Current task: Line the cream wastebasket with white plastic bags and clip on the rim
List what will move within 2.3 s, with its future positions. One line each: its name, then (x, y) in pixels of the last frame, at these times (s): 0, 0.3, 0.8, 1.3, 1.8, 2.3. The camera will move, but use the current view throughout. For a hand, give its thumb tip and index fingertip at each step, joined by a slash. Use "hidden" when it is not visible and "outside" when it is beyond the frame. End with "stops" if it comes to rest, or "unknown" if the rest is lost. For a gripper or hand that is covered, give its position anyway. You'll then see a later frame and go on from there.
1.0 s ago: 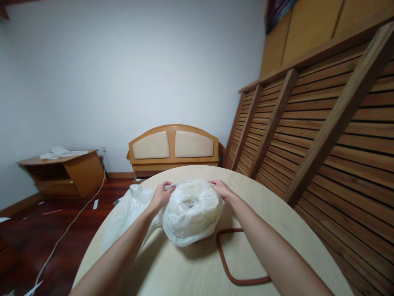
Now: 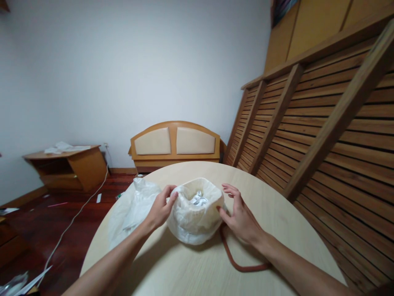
white plastic liner bag: (195, 214) (193, 220) (193, 220) (190, 221) (194, 218) (187, 221)
left hand: (178, 192)/(180, 192) (177, 192)/(177, 197) (176, 196)/(172, 203) (178, 200)/(174, 206) (176, 193)/(174, 200) (186, 189)/(185, 191)
right hand: (220, 207)/(222, 192) (205, 234)/(213, 225) (220, 220)/(223, 225) (204, 223)/(197, 212) (217, 221)/(212, 222) (193, 214)/(188, 204)

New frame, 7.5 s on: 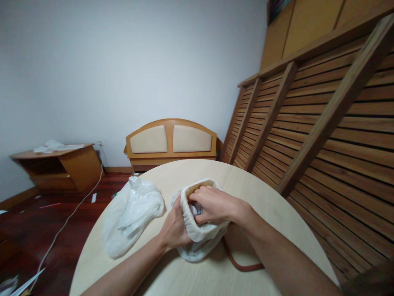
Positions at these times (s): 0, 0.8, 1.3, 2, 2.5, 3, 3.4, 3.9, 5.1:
cream wastebasket: (198, 220) (198, 207) stops
white plastic liner bag: (199, 230) (203, 220) stops
brown wastebasket rim: (245, 246) (245, 246) (245, 246) (245, 246) (263, 220) (217, 173) (199, 178) (196, 184) (197, 185)
left hand: (200, 230)/(184, 193) (193, 221)/(174, 183) (197, 209)/(168, 179) (199, 217)/(175, 184) (188, 207)/(175, 184) (185, 158)/(188, 159) (185, 164)/(186, 169) (181, 174)/(182, 180) (184, 175)/(183, 181)
right hand: (194, 220)/(192, 206) (244, 225)/(237, 217) (225, 190)/(226, 174) (226, 221)/(220, 194) (259, 198)/(258, 201) (224, 158)/(224, 158) (210, 170)/(210, 169) (207, 174)/(206, 175) (210, 176)/(209, 180)

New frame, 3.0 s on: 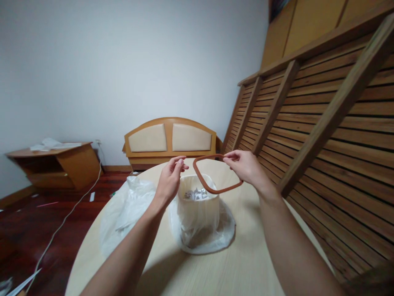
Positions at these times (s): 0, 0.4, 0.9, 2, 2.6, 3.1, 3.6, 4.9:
cream wastebasket: (199, 207) (199, 207) (199, 207) (199, 207) (199, 207) (200, 208) (198, 192) (154, 169)
white plastic liner bag: (202, 222) (202, 222) (202, 222) (202, 222) (202, 222) (202, 222) (201, 204) (158, 174)
brown wastebasket rim: (218, 173) (199, 178) (196, 184) (197, 185) (196, 188) (202, 188) (192, 171) (152, 159)
left hand: (184, 158)/(187, 159) (184, 164)/(185, 169) (180, 174)/(181, 179) (183, 174)/(182, 181) (194, 181)/(194, 169) (201, 202)/(202, 190) (195, 181)/(191, 183) (203, 206)/(201, 195)
right hand: (225, 158)/(224, 158) (210, 170)/(210, 169) (207, 174)/(206, 175) (209, 176)/(209, 180) (189, 188)/(188, 174) (216, 185)/(208, 173) (217, 204)/(215, 189) (209, 200)/(211, 190)

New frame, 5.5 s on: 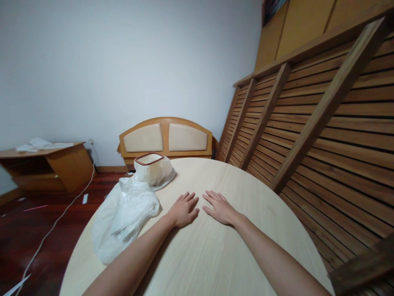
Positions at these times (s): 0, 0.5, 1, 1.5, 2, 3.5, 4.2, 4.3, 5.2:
cream wastebasket: (151, 169) (151, 169) (151, 169) (151, 169) (151, 169) (188, 177) (199, 198) (199, 199) (198, 204)
white plastic liner bag: (155, 173) (155, 173) (155, 173) (155, 173) (155, 173) (192, 184) (202, 210) (202, 212) (201, 215)
brown wastebasket rim: (149, 159) (149, 159) (149, 159) (149, 159) (149, 159) (185, 165) (198, 182) stops
right hand: (202, 207)/(202, 196) (202, 207)/(202, 195) (202, 207)/(202, 195) (202, 206)/(202, 195) (202, 206)/(202, 195) (210, 200)/(208, 200) (216, 190)/(212, 183) (214, 192)/(210, 186) (206, 198)/(206, 197)

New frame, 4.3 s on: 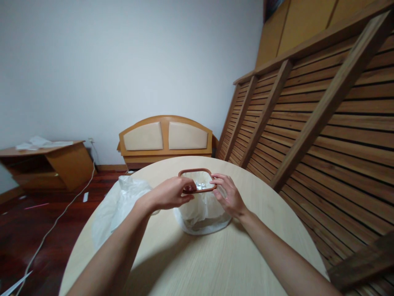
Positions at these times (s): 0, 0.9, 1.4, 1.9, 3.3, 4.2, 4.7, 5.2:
left hand: (192, 196)/(194, 194) (202, 194)/(202, 195) (202, 194)/(203, 194) (193, 194)/(190, 167) (186, 186)/(182, 175) (186, 186)/(183, 176) (187, 187)/(182, 175) (184, 184)/(180, 175)
right hand: (214, 189)/(210, 184) (206, 195)/(205, 194) (205, 195)/(206, 194) (209, 193)/(213, 173) (209, 185)/(211, 174) (207, 186)/(212, 172) (207, 186)/(212, 171) (211, 183)/(212, 172)

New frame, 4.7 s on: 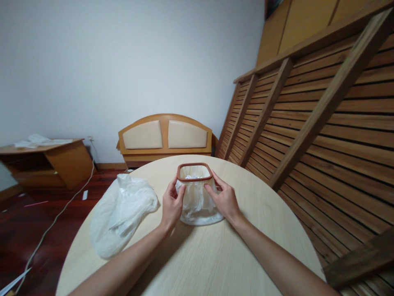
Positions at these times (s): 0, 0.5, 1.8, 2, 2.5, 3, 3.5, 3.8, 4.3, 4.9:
brown wastebasket rim: (195, 172) (194, 172) (195, 172) (195, 170) (194, 169) (198, 170) (226, 159) (237, 175) (241, 180) (241, 179)
left hand: (185, 185)/(180, 173) (182, 182)/(178, 173) (183, 183)/(179, 171) (184, 183)/(180, 172) (182, 182)/(179, 169) (186, 187)/(186, 179) (185, 188)/(190, 181) stops
right hand: (205, 184)/(210, 169) (209, 181)/(210, 171) (210, 180)/(209, 170) (210, 180)/(209, 171) (210, 181)/(208, 174) (209, 184)/(206, 181) (232, 172)/(230, 170) (240, 181)/(239, 180) (240, 187)/(240, 188) (229, 191)/(232, 187)

